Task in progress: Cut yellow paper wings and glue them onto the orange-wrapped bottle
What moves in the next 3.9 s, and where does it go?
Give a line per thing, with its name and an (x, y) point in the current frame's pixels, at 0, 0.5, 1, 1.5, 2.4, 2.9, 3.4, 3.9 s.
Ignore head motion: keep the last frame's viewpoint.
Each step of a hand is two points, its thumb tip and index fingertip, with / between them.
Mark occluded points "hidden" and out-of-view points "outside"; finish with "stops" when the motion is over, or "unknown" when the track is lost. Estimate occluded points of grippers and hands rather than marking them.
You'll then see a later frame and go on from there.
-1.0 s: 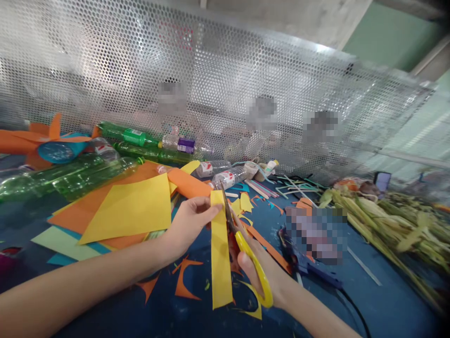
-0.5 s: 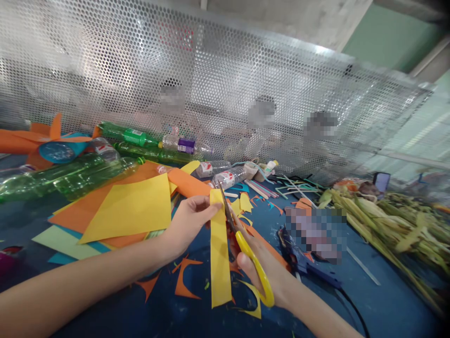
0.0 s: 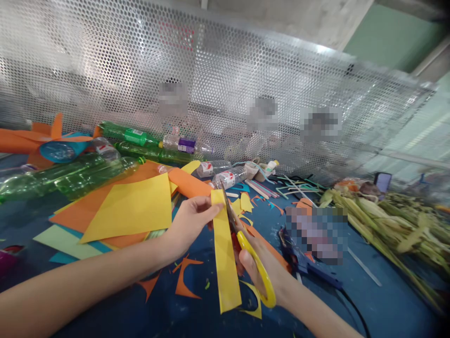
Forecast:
yellow paper strip: (225, 250) (229, 251) (230, 251) (230, 250) (217, 241) (203, 227) (200, 214) (208, 201)
yellow and red scissors: (242, 240) (242, 241) (242, 239) (241, 239) (242, 236) (244, 233) (245, 231) (249, 235)
left hand: (224, 204)/(224, 211) (224, 205)/(225, 212) (223, 206)/(223, 212) (224, 205)/(223, 212) (222, 204)/(223, 208) (219, 199)/(219, 206) (214, 193)/(215, 196) (233, 217)/(234, 231)
right hand: (237, 251)/(230, 248) (238, 249)/(229, 252) (238, 247)/(229, 252) (237, 246)/(226, 250) (238, 243)/(238, 253) (240, 241)/(244, 252) (242, 238)/(250, 251) (249, 242)/(246, 251)

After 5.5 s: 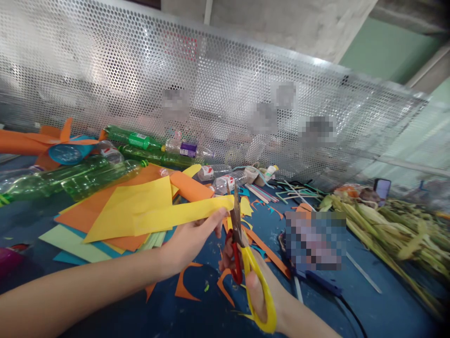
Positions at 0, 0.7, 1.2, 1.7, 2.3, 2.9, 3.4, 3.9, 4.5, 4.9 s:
yellow paper strip: (184, 213) (184, 213) (184, 197) (188, 181) (190, 176) (193, 172) (199, 170) (200, 169) (203, 173) (203, 173)
yellow and red scissors: hidden (244, 253) (243, 250) (243, 246) stops
left hand: (222, 209)/(219, 234) (221, 208)/(217, 233) (218, 203)/(214, 221) (215, 197)/(212, 211) (213, 196)/(214, 203) (211, 195)/(210, 204) (211, 193)/(208, 202) (215, 193)/(216, 204) (219, 199)/(220, 208) (218, 198)/(218, 211)

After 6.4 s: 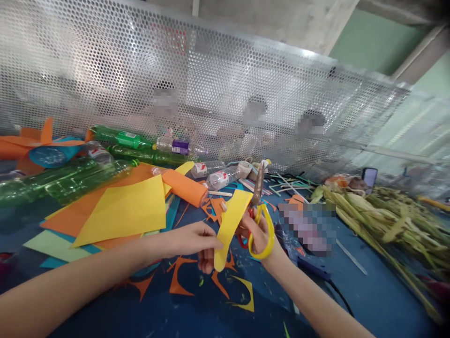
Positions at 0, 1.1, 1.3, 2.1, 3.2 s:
yellow paper strip: (230, 225) (205, 241) (204, 232) (199, 239) (207, 244)
yellow and red scissors: (257, 210) (239, 230) (235, 234) (232, 245) (233, 243)
left hand: (225, 246)/(214, 263) (219, 216)/(221, 219) (217, 209)/(219, 208) (218, 211)/(220, 210) (219, 210)/(221, 213)

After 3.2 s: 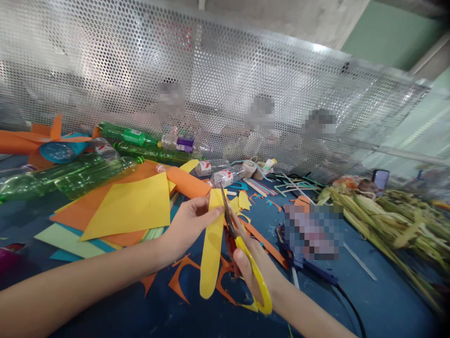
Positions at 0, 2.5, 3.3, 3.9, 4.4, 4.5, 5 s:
yellow paper strip: (212, 242) (201, 223) (216, 228) (208, 225) (200, 217) (199, 213) (207, 195)
yellow and red scissors: (238, 243) (243, 233) (243, 232) (243, 231) (243, 230) (243, 230) (245, 239)
left hand: (224, 209)/(226, 211) (219, 199)/(218, 209) (224, 204)/(226, 210) (221, 202)/(222, 208) (215, 197)/(217, 204) (212, 196)/(212, 196) (228, 211)/(225, 222)
right hand: (233, 248)/(225, 250) (237, 230)/(244, 251) (236, 231)/(243, 253) (235, 232)/(240, 248) (236, 231)/(244, 248) (236, 230)/(242, 246) (248, 242)/(238, 253)

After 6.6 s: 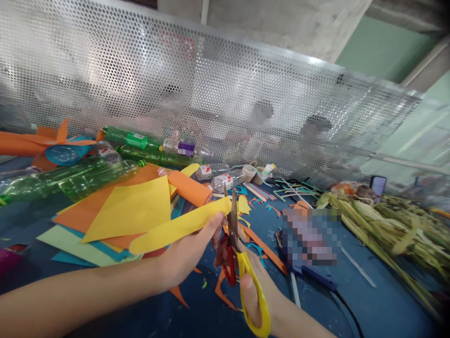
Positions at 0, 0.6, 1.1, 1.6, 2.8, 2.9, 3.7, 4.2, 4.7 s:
yellow paper strip: (181, 225) (181, 225) (184, 208) (185, 189) (197, 170) (197, 173) (200, 173) stops
left hand: (218, 214)/(216, 241) (216, 216)/(215, 241) (216, 208)/(213, 228) (214, 202)/(210, 222) (208, 193)/(204, 206) (208, 192)/(205, 202) (212, 193)/(214, 200) (213, 195)/(213, 202) (214, 196)/(214, 204)
right hand: (241, 278)/(221, 262) (240, 268)/(218, 244) (243, 265)/(230, 268) (242, 259)/(234, 264) (233, 255)/(241, 263) (233, 254)/(241, 263) (234, 259)/(229, 265) (236, 262)/(227, 262) (234, 255)/(232, 261)

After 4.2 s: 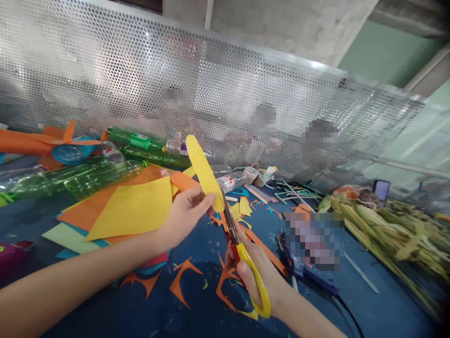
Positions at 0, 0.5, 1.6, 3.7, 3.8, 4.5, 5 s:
yellow paper strip: (205, 173) (205, 175) (205, 175) (220, 231) stops
left hand: (216, 196)/(215, 203) (216, 197)/(217, 205) (215, 196)/(216, 204) (225, 205)/(228, 209) (226, 205)/(228, 211) (223, 205)/(223, 210) (221, 205)/(221, 211)
right hand: (238, 263)/(229, 263) (236, 256)/(234, 262) (236, 250)/(235, 262) (239, 252)/(229, 265) (236, 252)/(226, 258) (232, 254)/(226, 262) (230, 255)/(223, 261)

